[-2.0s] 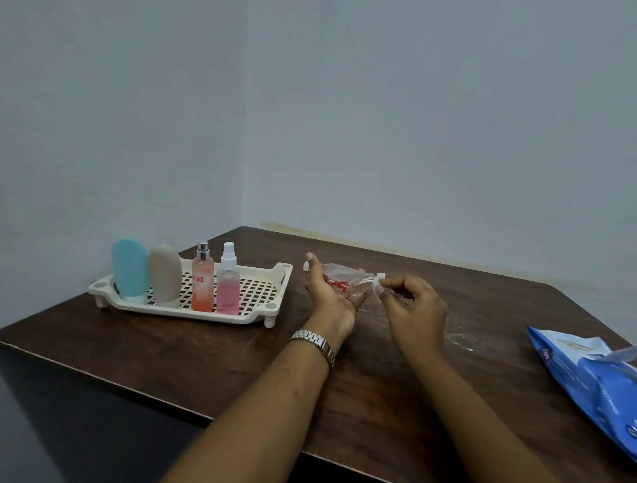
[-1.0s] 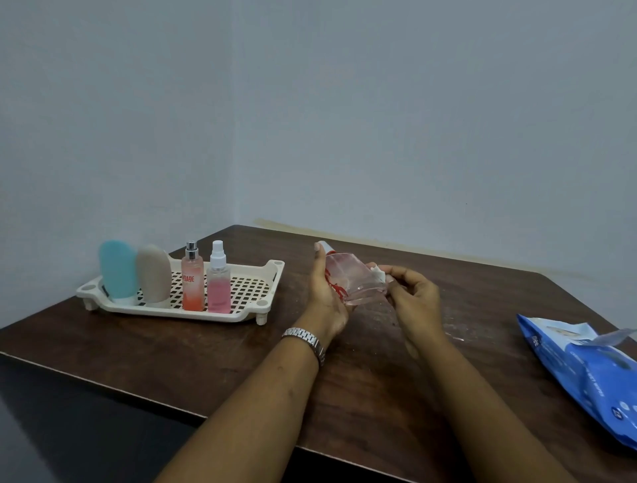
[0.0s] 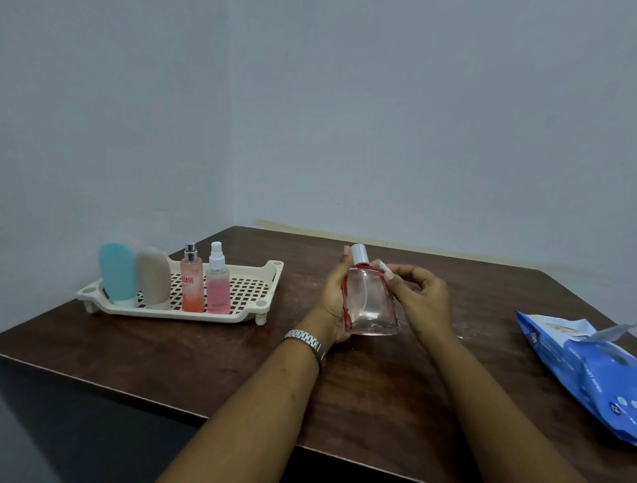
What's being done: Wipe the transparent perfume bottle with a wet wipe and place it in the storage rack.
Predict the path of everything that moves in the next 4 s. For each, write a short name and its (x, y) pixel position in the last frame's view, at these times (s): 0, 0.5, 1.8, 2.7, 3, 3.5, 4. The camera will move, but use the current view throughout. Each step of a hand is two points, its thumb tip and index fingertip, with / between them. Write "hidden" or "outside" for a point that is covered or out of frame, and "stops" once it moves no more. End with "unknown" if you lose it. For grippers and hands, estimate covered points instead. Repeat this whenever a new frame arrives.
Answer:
transparent perfume bottle with red trim: (368, 297) (347, 284) (251, 259) (248, 274) stops
white wet wipe: (386, 271) (374, 299) (363, 314) (359, 307) (296, 254) (268, 244) (244, 235)
left hand: (358, 249)/(386, 270) (333, 246)/(350, 257) (268, 238)/(268, 231) (243, 236)/(267, 220) (197, 212)/(252, 222) (195, 219)/(248, 226) (209, 230)/(249, 224)
right hand: (385, 268)/(386, 267) (373, 287)/(371, 287) (362, 303)/(357, 304) (357, 295)/(356, 291) (293, 258)/(293, 247) (258, 270)/(251, 265) (253, 229)/(252, 209)

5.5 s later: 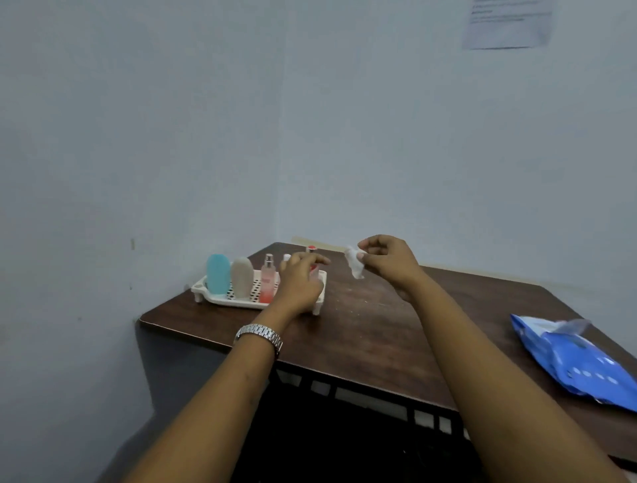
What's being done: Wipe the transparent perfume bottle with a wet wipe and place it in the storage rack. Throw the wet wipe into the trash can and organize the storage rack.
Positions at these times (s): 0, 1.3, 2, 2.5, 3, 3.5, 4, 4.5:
white wet wipe: (354, 261) outside outside outside outside hidden hidden hidden
white plastic storage rack: (261, 291) (261, 291) (261, 291) (261, 291) (261, 291) (261, 291) (261, 291) (271, 279)
left hand: (313, 282)/(330, 263) outside outside outside outside (422, 334)/(432, 337) (201, 262)/(204, 258) (204, 241)/(226, 255)
right hand: (359, 255)/(359, 249) outside outside outside outside (502, 327)/(498, 332) (342, 271)/(342, 266) (319, 265)/(311, 262)

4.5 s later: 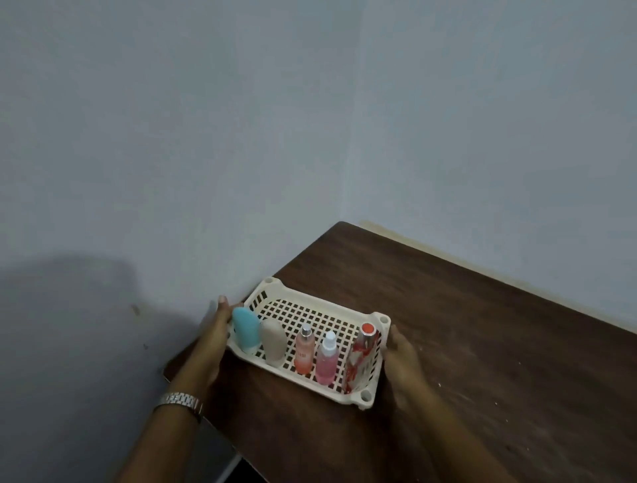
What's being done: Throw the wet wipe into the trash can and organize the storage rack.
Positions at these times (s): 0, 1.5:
white plastic storage rack: (309, 341) (517, 355)
left hand: (224, 294)/(254, 307) (447, 276)/(439, 315)
right hand: (376, 339)/(366, 329) (613, 384)/(607, 375)

